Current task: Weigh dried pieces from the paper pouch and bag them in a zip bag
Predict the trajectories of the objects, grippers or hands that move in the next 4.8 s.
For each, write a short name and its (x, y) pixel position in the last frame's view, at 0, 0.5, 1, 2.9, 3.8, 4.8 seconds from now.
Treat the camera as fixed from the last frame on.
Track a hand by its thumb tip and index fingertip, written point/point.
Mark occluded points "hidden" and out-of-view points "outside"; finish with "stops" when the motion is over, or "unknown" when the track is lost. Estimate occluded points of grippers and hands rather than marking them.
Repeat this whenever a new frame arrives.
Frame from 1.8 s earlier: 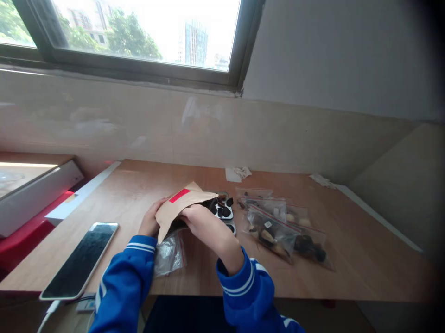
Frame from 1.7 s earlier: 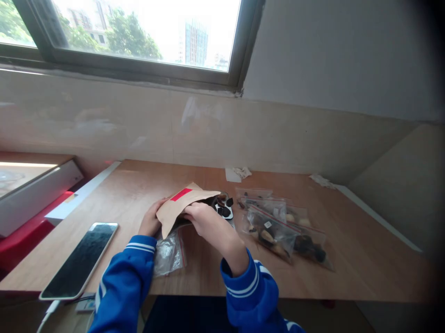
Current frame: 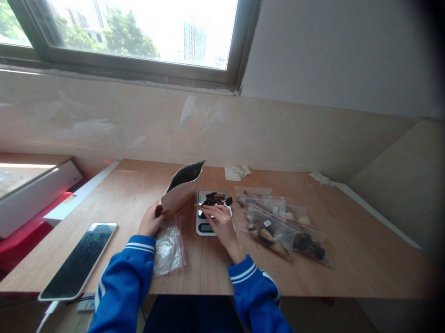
brown paper pouch with red label: (182, 188) (183, 188) (183, 188) (181, 205) (181, 189) (182, 200)
right hand: (208, 214)/(201, 209) (222, 211)/(217, 206) (225, 218)/(221, 214) (173, 209)/(165, 206) (219, 195)/(221, 195) (193, 200)/(185, 204)

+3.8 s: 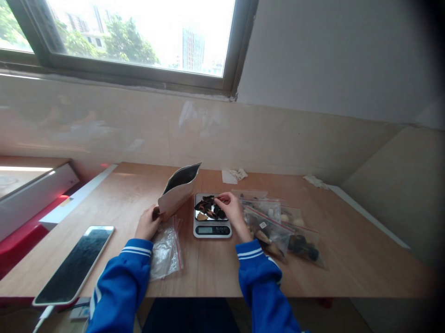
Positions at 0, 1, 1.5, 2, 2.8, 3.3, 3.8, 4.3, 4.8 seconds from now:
brown paper pouch with red label: (179, 191) (179, 203) (184, 212) (177, 201) (178, 189) (176, 186) (170, 179) stops
clear zip bag with red seal: (165, 252) (165, 252) (165, 252) (165, 252) (165, 252) (165, 252) (165, 252) (160, 244) (178, 233)
left hand: (163, 213)/(163, 209) (161, 216)/(164, 203) (163, 216)/(164, 205) (162, 216)/(163, 204) (163, 212)/(162, 206) (162, 211)/(160, 205) (157, 219)/(161, 215) (177, 241)/(176, 238) (183, 242)/(185, 227)
right hand: (215, 198)/(218, 198) (190, 203)/(182, 206) unknown

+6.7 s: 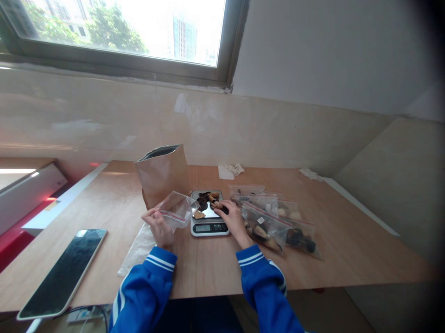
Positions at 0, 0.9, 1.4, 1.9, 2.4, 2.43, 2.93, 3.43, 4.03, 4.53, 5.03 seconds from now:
clear zip bag with red seal: (175, 210) (173, 213) (171, 213) (181, 215) (192, 214) (192, 214) (188, 212) (177, 207) (175, 209) (177, 211) (180, 211)
handful of dark dried pieces: (218, 206) (174, 213) (172, 217) (180, 218) (191, 220) (191, 220) (180, 220) (175, 209) (175, 207) (177, 209) (179, 211)
handful of tan and dark dried pieces: (200, 213) (200, 213) (200, 213) (200, 213) (200, 213) (200, 213) (200, 213) (200, 213) (196, 208) (202, 205) (195, 187)
right hand: (215, 208)/(216, 204) (174, 209)/(176, 213) (190, 197)/(183, 195) (177, 216)/(186, 193) (192, 194)/(188, 192) (192, 193)/(189, 192) (199, 188)/(196, 187) (197, 198)/(193, 189) (192, 216)/(192, 208) (205, 209)/(198, 206) (195, 183)/(197, 181)

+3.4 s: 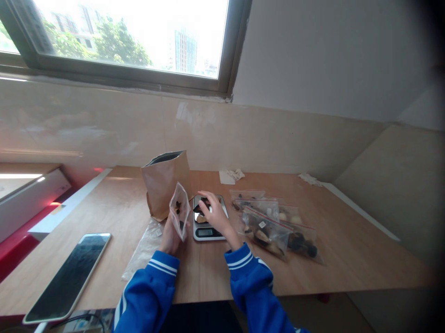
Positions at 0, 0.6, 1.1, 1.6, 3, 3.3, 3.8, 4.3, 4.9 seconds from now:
handful of tan and dark dried pieces: (201, 216) (200, 212) (205, 210) (200, 190) hidden hidden hidden hidden hidden
handful of brown dried pieces: (213, 199) (213, 199) (213, 199) hidden (207, 200) (208, 199) (199, 186) (188, 197) (186, 204)
left hand: (175, 209)/(185, 206) (175, 208)/(189, 208) (177, 209)/(189, 208) (181, 210)/(191, 209) (176, 209)/(191, 217) (175, 209)/(193, 217) (178, 210)/(194, 219) (176, 209)/(193, 218) (182, 211)/(192, 213)
right hand: (200, 202)/(197, 193) (195, 220)/(195, 212) (208, 214)/(201, 211) (199, 187)/(201, 185) (206, 201)/(204, 193) (214, 201)/(206, 201) (203, 189)/(201, 185) (194, 197)/(191, 196) (192, 217)/(203, 198)

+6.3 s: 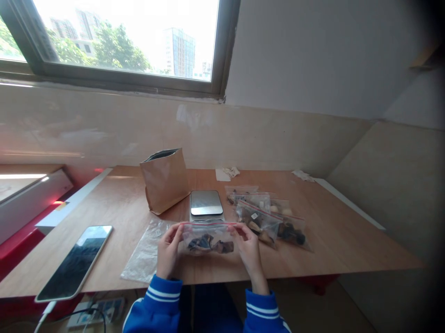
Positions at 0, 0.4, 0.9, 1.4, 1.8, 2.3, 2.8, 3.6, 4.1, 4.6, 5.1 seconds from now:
left hand: (184, 228)/(187, 226) (185, 230)/(186, 228) (186, 231)/(186, 230) (187, 232)/(187, 229) (185, 232)/(185, 230) (189, 235)/(188, 232) (188, 235)/(188, 233) (188, 235)/(187, 233) (193, 241)/(194, 239) (192, 241)/(192, 239) (189, 242)/(190, 241)
right hand: (231, 228)/(228, 228) (237, 229)/(230, 227) (239, 228)/(231, 229) (237, 229)/(229, 228) (234, 229)/(226, 229) (231, 231)/(229, 228) (233, 233)/(230, 231) (235, 232)/(232, 234) (229, 235)/(228, 231) stops

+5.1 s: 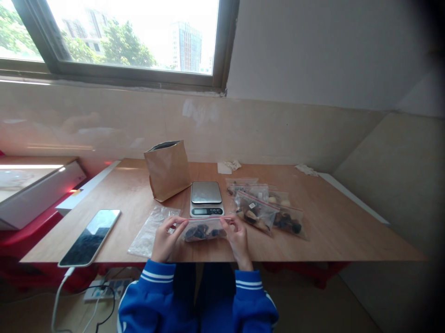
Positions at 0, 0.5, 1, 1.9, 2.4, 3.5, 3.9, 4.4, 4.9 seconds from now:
left hand: (187, 223)/(188, 223) (189, 223)/(190, 222) (190, 223)/(191, 222) (193, 226)/(193, 225) (196, 227)/(196, 225) (200, 229)/(200, 228) (200, 228)/(200, 227) (202, 230)/(202, 228) (202, 226)/(202, 223)
right hand: (223, 220)/(221, 221) (222, 221)/(219, 220) (223, 220)/(223, 222) (217, 221)/(216, 221) (219, 223)/(216, 219) (212, 227)/(207, 226) (211, 225)/(209, 226) (206, 228)/(204, 228) (209, 223)/(206, 226)

